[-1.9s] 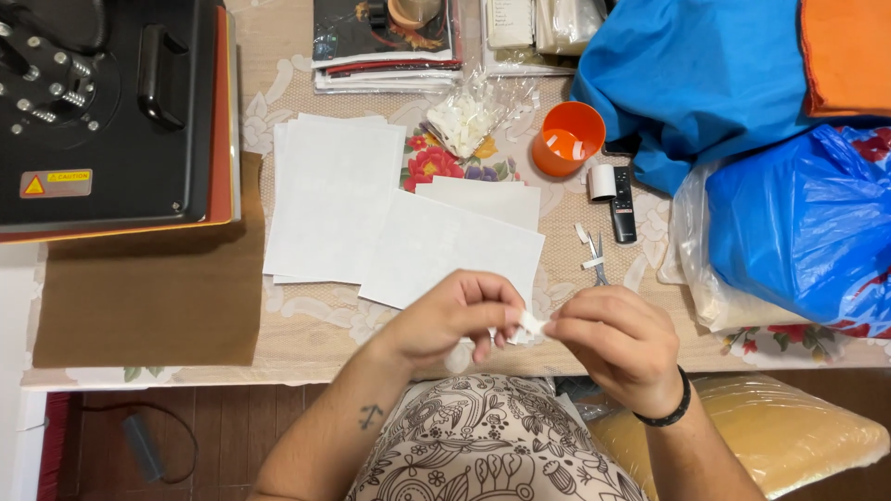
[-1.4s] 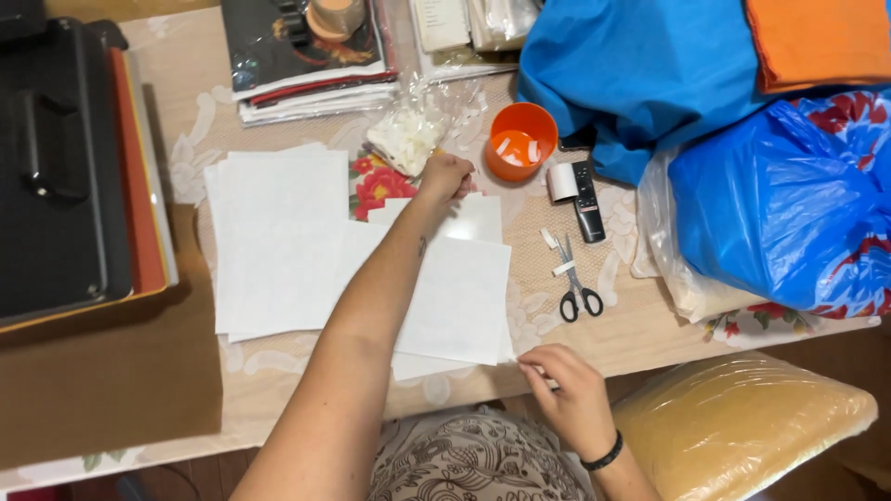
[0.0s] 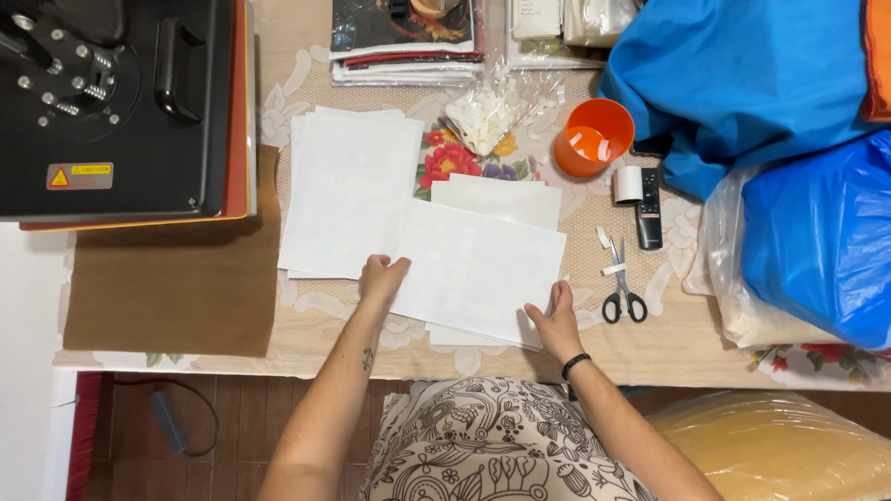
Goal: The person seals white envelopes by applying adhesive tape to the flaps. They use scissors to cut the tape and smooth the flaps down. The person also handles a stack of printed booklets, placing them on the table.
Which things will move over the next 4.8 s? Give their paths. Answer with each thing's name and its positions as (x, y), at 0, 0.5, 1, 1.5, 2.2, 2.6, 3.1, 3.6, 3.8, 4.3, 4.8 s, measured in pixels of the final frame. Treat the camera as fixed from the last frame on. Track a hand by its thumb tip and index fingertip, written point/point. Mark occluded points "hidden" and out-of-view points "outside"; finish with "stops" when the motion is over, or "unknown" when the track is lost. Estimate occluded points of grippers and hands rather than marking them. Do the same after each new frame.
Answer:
white paper sheet: (476, 273) (472, 280) (495, 179) (514, 212) (521, 215) (510, 214) (502, 238) (470, 246) (458, 246) (452, 271) (454, 273)
white tape strip: hidden hidden hidden hidden hidden hidden hidden (705, 169) (653, 183) (524, 217) (518, 212)
left hand: (408, 265)/(387, 263) (421, 278)/(420, 261) (399, 267)/(399, 251) (405, 275)/(406, 254) (449, 242)/(446, 236) (446, 226)/(446, 210) (446, 235)/(444, 221) (432, 229)/(434, 215) (433, 231)/(428, 240) (438, 243)/(436, 248) (442, 245)/(443, 248)
right hand: (525, 305)/(562, 283) (532, 306)/(569, 283) (596, 231)/(603, 208) (604, 205)/(644, 175) (643, 212)/(676, 196) (635, 218)/(666, 196) (630, 230)/(659, 204) (665, 209)/(709, 185) (609, 218)/(624, 219) (529, 233)/(535, 225) (523, 223)/(542, 216)

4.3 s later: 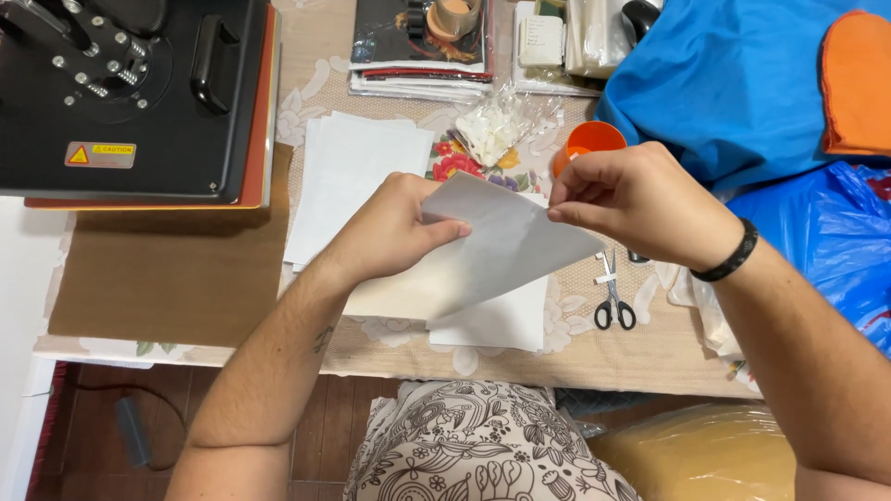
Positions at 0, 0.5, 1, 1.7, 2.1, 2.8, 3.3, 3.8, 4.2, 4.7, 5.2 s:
white paper sheet: (480, 250) (480, 253) (481, 245) (495, 230) (494, 233) (461, 231) (467, 264) (472, 278) (498, 261) stops
white tape strip: (606, 278) (606, 278) (606, 278) (606, 278) (606, 278) (606, 278) (601, 279) (598, 275) (577, 295) (566, 295) (560, 303)
left hand: (463, 228)/(461, 234) (468, 229)/(468, 233) (467, 224)/(459, 234) (464, 230)/(479, 211) (463, 234)/(478, 214) (413, 216)/(397, 185) (407, 257)/(408, 257) (427, 314)/(421, 319) (517, 286)/(525, 294) (564, 288)/(569, 290) (555, 299)/(567, 301)
right hand: (550, 220)/(556, 213) (544, 212)/(562, 206) (544, 201)/(582, 176) (548, 193)/(548, 188) (544, 202)/(536, 202) (635, 191)/(657, 142) (602, 291)/(621, 281) (601, 272)/(608, 268) (573, 315)/(590, 300) (571, 295)/(580, 282) (569, 297)/(571, 280)

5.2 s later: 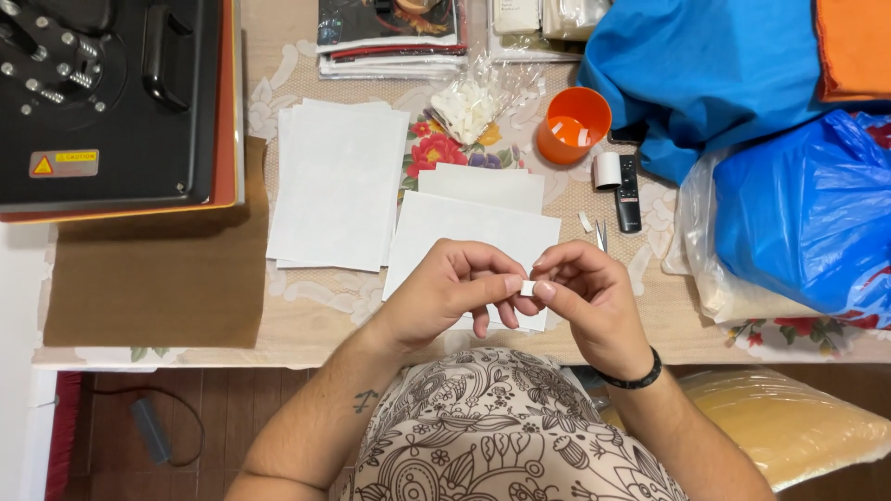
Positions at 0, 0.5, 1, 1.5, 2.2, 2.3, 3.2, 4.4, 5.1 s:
black-handled scissors: (601, 239) (601, 239) (601, 239) (601, 239) (601, 239) (601, 239) (601, 239) (605, 277) (558, 356)
white tape strip: (528, 288) (522, 293) (517, 297) (513, 302) (553, 287) (580, 285) (583, 280) (524, 246) (543, 239)
left hand: (518, 286)/(532, 287) (512, 296)/(525, 290) (503, 303)/(515, 297) (505, 311)/(514, 305) (513, 256)/(517, 260) (514, 222)/(517, 225) (579, 231)/(587, 243) (506, 239)/(510, 243) (523, 238)/(529, 235)
right hand: (538, 281)/(540, 263) (534, 286)/(531, 273) (523, 290)/(516, 279) (514, 299)/(516, 290) (578, 291)/(573, 294) (602, 297)/(597, 294) (612, 281)/(604, 282) (598, 304)/(616, 279) (526, 384)/(537, 360)

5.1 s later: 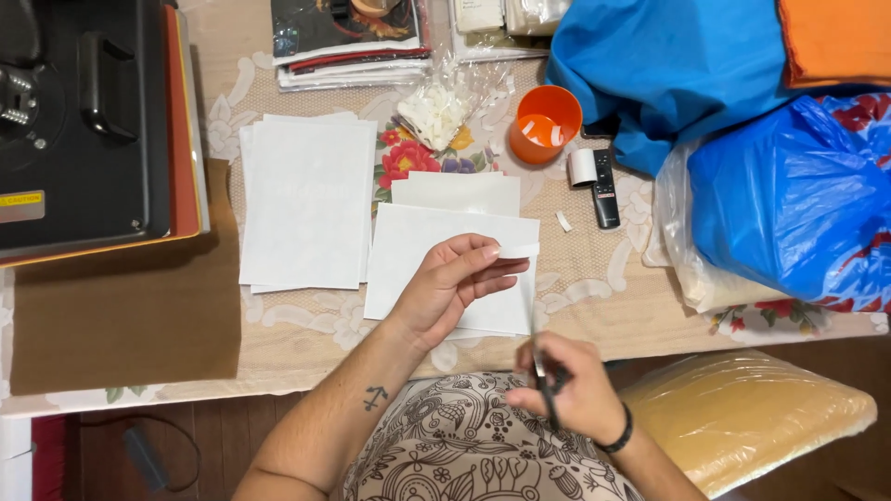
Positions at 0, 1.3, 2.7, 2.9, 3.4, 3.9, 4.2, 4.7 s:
white paper sheet: (450, 264) (450, 264) (450, 264) (450, 264) (456, 266) (461, 272) (458, 273) (461, 288)
black-handled scissors: (540, 369) (520, 337) (545, 313) stops
white tape strip: (517, 250) (519, 255) (472, 280) (468, 281) hidden hidden hidden hidden
left hand: (495, 254)/(501, 249) (497, 257)/(498, 256) (464, 289)/(433, 249) (461, 289)/(432, 247) (389, 272)/(363, 254) (394, 259)/(355, 254) (385, 266)/(329, 246) (401, 282)/(364, 221)
right hand: (509, 404)/(520, 374) (488, 360)/(514, 353) (470, 295)/(476, 271) (472, 288)/(472, 278) (529, 268)/(562, 255) (530, 268)/(560, 257) (530, 271)/(560, 256) (488, 255)/(514, 192)

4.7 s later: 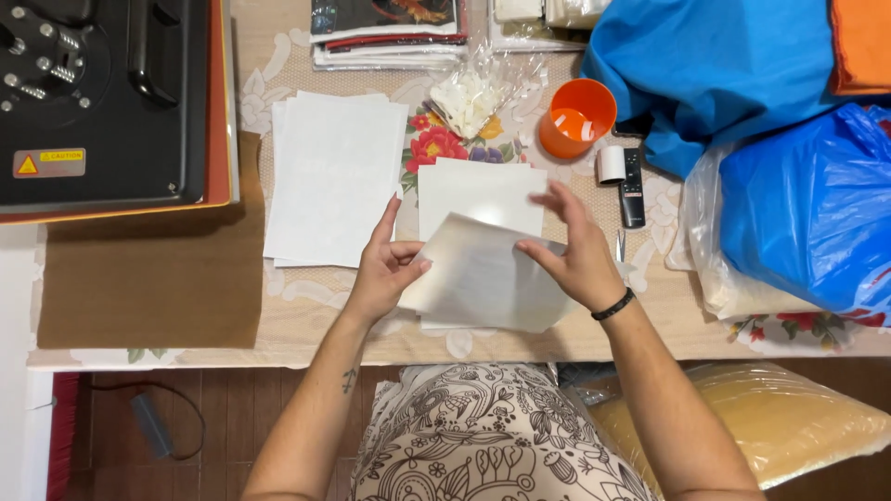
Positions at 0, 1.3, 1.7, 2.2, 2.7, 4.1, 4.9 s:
white paper sheet: (487, 274) (493, 275) (492, 271) (486, 270) (484, 272) (463, 258) (464, 243)
left hand: (427, 265)/(394, 202) (476, 223)/(456, 150) (475, 221)/(456, 150) (473, 220)/(453, 149) (476, 222)/(458, 150) (404, 209)/(367, 143) (356, 189)/(316, 120)
right hand: (518, 243)/(550, 181) (516, 229)/(522, 219) (512, 225)/(518, 217) (505, 220)/(535, 185) (504, 224)/(505, 220) (557, 250)/(556, 197) (590, 219)/(595, 156)

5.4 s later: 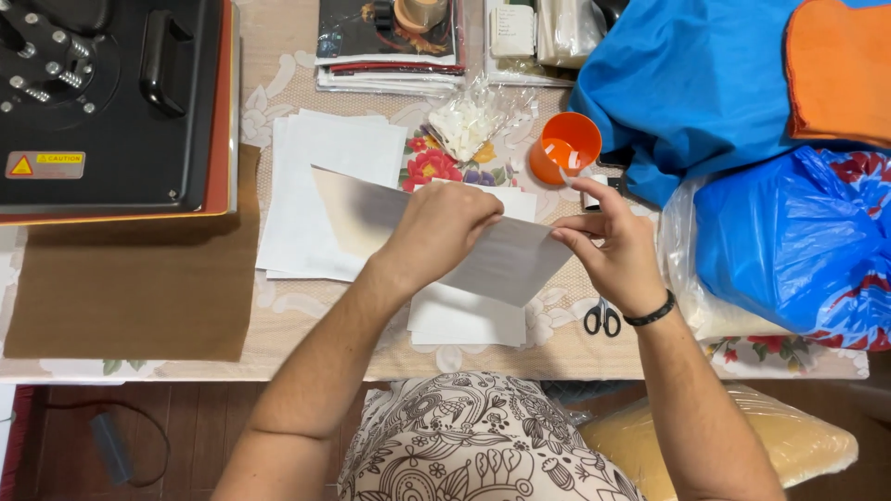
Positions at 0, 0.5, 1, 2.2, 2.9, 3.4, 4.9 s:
white paper sheet: (452, 248) (467, 263) (460, 277) (454, 270) (469, 257) (431, 213) (458, 247)
white tape strip: hidden hidden hidden hidden hidden (584, 237) (542, 277)
left hand: (496, 220)/(497, 225) (507, 233)/(509, 235) (511, 233)/(513, 234) (515, 231)/(516, 234) (503, 230)/(505, 234) (367, 174)/(362, 166) (537, 288)/(539, 282)
right hand: (556, 232)/(571, 180) (569, 228)/(570, 219) (552, 235)/(558, 236) (557, 225)/(560, 226) (544, 225)/(543, 226) (677, 172)/(709, 152) (599, 326)/(608, 312)

